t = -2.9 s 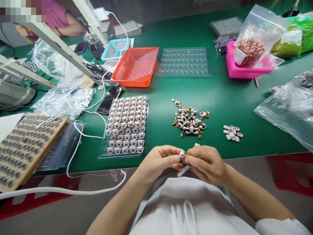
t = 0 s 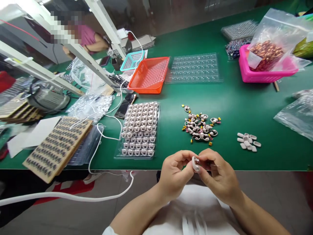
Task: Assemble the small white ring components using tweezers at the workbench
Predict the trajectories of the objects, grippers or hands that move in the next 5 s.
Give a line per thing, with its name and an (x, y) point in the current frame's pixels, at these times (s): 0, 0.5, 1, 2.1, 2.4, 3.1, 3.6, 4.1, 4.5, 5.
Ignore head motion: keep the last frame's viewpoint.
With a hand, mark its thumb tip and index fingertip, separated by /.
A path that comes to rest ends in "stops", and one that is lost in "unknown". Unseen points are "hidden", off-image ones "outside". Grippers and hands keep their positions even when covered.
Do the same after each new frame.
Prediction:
metal tweezers: (209, 164) (214, 156) hidden (209, 154) (212, 153) (209, 157) (211, 159) (212, 161) (210, 154) (210, 158)
left hand: (197, 161)/(199, 160) (199, 160)/(201, 153) (201, 163)/(202, 153) (199, 164)/(201, 158) (195, 159)/(196, 155) (192, 156)/(194, 153) (194, 160)/(193, 155) (195, 164)/(194, 160) (196, 164)/(194, 159) (196, 165)/(200, 160)

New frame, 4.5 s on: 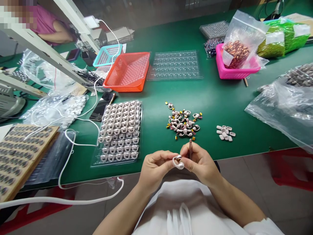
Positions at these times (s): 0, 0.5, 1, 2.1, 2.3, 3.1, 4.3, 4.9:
white ring earbud component: (178, 163) (179, 162) (178, 160) (172, 159) (172, 159) (179, 157) (183, 155) (181, 155)
metal tweezers: (191, 149) (192, 153) (191, 153) (204, 158) (205, 158) (205, 188) hidden (188, 157)
left hand: (178, 161)/(176, 157) (179, 162)/(182, 156) (179, 161)/(179, 157) (173, 157)/(173, 154) (174, 157)/(174, 154) (182, 156)/(182, 156) (186, 152)/(187, 152) unknown
right hand: (181, 159)/(183, 158) (180, 160)/(183, 160) (180, 160)/(181, 161) (202, 163)/(199, 157) (203, 162)/(199, 158) (201, 187)/(190, 190) (231, 137)/(227, 138) (188, 154)/(182, 146)

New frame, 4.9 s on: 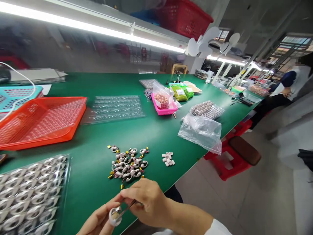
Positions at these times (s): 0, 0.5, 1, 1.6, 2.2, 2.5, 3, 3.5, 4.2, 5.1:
white ring earbud component: (121, 209) (117, 211) (112, 219) (114, 219) (109, 214) (110, 214) (114, 214) (115, 218) (118, 217) (123, 213)
metal tweezers: (127, 208) (137, 202) (132, 204) (132, 205) (126, 224) (128, 220) (134, 201) (134, 201) (138, 196) (138, 194)
right hand: (128, 203)/(119, 198) (126, 211)/(124, 207) (122, 213)/(115, 211) (122, 213)/(117, 211) (128, 215)/(109, 214) (127, 215)/(110, 217) (127, 210)/(121, 209) (126, 209)/(117, 211) (123, 209)/(119, 211) (124, 208)/(122, 209)

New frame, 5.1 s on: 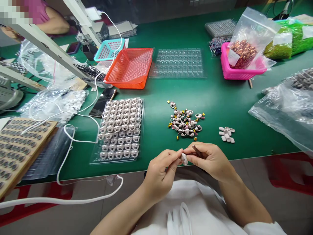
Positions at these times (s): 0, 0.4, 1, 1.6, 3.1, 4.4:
white ring earbud component: (184, 159) (183, 158) (183, 158) (183, 158) (185, 171) (193, 176)
metal tweezers: (198, 151) (196, 154) (193, 166) (193, 170) (200, 165) (215, 183)
left hand: (178, 160)/(188, 151) (184, 157)/(183, 153) (185, 158)/(183, 154) (185, 159)/(184, 154) (188, 168)/(182, 158) (197, 184)/(195, 155)
right hand: (186, 156)/(182, 155) (186, 155)/(184, 155) (187, 162)/(181, 155) (185, 161)/(182, 155) (188, 169)/(183, 167) (188, 174)/(186, 171)

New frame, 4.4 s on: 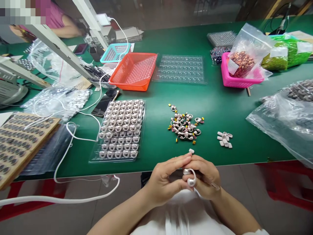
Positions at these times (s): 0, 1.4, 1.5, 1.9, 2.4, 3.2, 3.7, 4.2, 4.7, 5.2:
white ring earbud component: (190, 178) (117, 145) (108, 143) hidden hidden hidden hidden hidden hidden hidden
metal tweezers: (211, 185) (167, 169) (170, 168) (184, 169) (207, 147) (203, 135) (203, 145) (198, 151) (186, 160) (196, 161)
white ring earbud component: hidden hidden hidden hidden hidden hidden (175, 141) (183, 159) (179, 161) (175, 162)
small white oval cap: (191, 151) (191, 151) (191, 151) (191, 151) (191, 151) (193, 145) (194, 142) hidden hidden hidden
left hand: (194, 186)/(194, 157) (119, 144)/(124, 142) (110, 139)/(115, 136) (114, 137)/(118, 136) (128, 148)/(132, 143) (182, 140)/(185, 134) (175, 144)/(180, 137) (181, 160)/(184, 152) (181, 165)/(187, 162) (178, 161)/(180, 157)
right hand: (186, 175)/(184, 173) (168, 161)/(159, 152) (172, 160)/(163, 152) (184, 161)/(177, 157) (205, 146)/(199, 144) (204, 135)/(200, 131) (199, 143)/(195, 142) (187, 156)/(185, 154) (178, 164)/(176, 164) (185, 164)/(184, 161)

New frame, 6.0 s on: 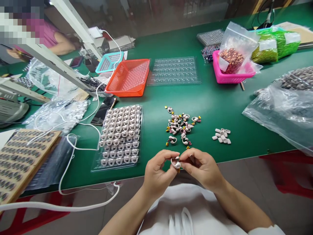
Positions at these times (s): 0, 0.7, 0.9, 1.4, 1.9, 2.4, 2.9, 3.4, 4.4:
metal tweezers: (193, 160) (191, 164) (191, 166) (191, 167) (191, 166) (192, 164) (186, 166) (187, 166) (189, 152)
white ring earbud component: (177, 164) (176, 166) (176, 166) (176, 164) (176, 164) (175, 162) (176, 164) (177, 166) (180, 157)
left hand: (175, 161)/(179, 157) (178, 165)/(180, 160) (179, 164)/(181, 160) (183, 163)/(181, 161) (183, 162)/(181, 160) (181, 160)/(178, 159) (181, 163)/(178, 162) (182, 166)/(175, 162) (177, 160)/(179, 159)
right hand: (181, 163)/(180, 162) (182, 164)/(181, 164) (183, 165)/(179, 165) (184, 164)/(180, 166) (184, 164)/(179, 165) (184, 163)/(179, 165) (184, 166)/(176, 166) (185, 168)/(180, 170) (179, 156)/(183, 161)

